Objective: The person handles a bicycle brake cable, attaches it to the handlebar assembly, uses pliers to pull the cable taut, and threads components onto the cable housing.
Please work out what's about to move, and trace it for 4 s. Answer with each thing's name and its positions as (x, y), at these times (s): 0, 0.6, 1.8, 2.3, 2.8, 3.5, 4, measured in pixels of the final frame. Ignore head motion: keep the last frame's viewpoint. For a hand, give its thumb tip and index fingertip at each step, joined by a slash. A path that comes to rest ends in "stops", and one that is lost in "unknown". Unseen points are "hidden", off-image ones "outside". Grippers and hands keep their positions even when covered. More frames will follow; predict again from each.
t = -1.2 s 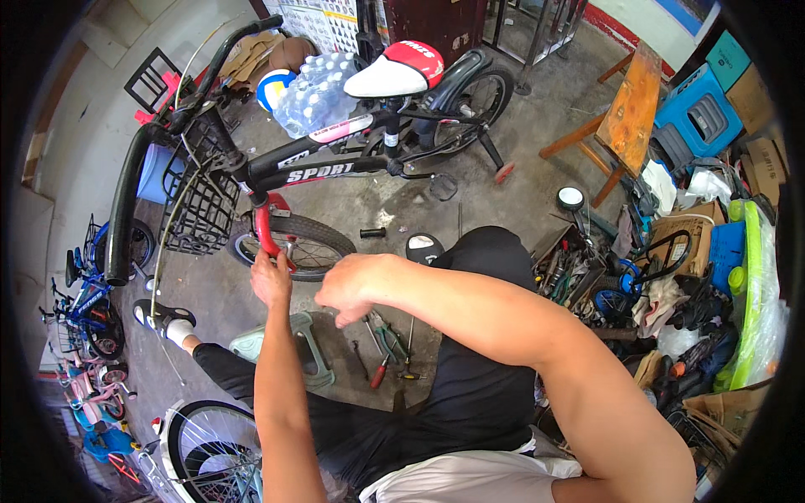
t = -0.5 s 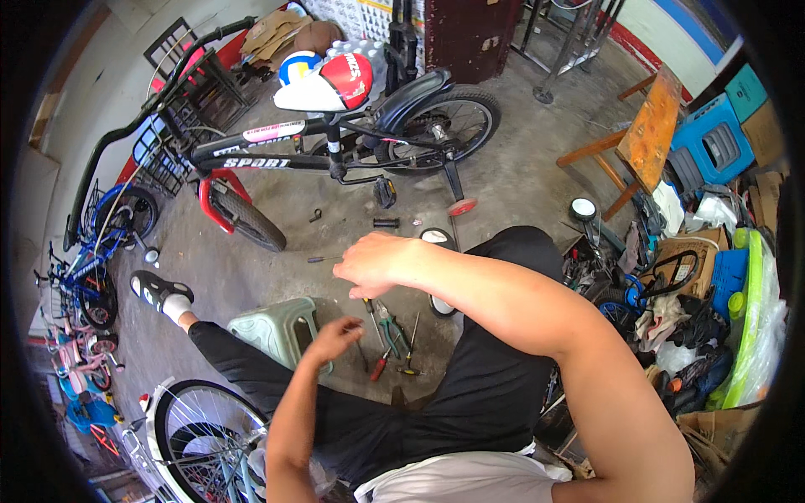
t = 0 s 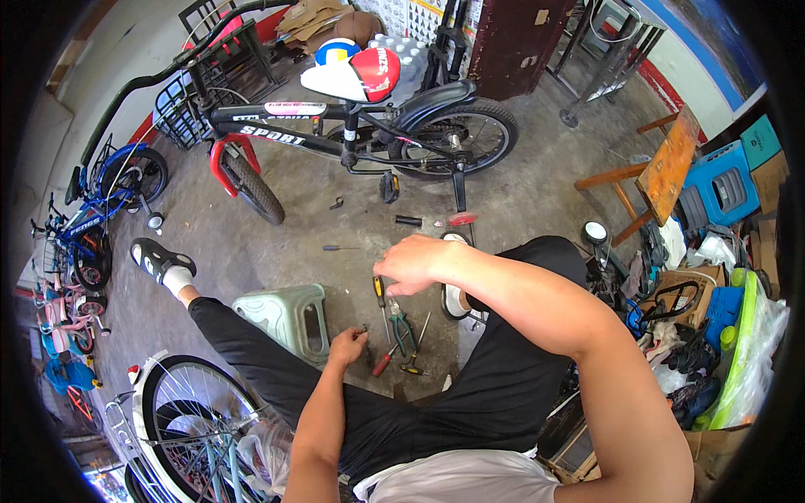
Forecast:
left hand: (368, 335)/(361, 332) (385, 342)/(379, 335) (394, 344)/(389, 345) (373, 319)/(365, 303) (380, 104)/(376, 66) (349, 37)/(352, 25) (363, 48)/(355, 18)
right hand: (394, 294)/(390, 275) (389, 342)/(380, 327) (376, 332)/(369, 319) (375, 329)/(376, 318) (379, 327)/(381, 311) (399, 314)/(397, 298) (415, 296)/(409, 278)

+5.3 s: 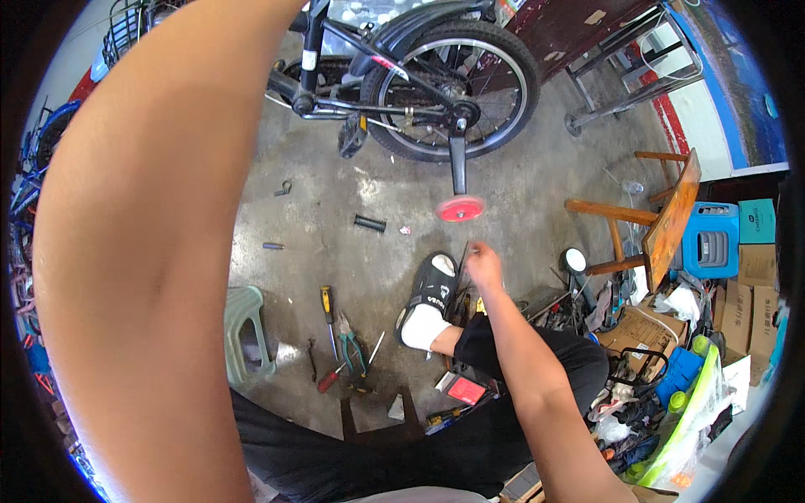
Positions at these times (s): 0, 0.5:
right hand: (471, 248)/(481, 225) (503, 213)/(512, 213)

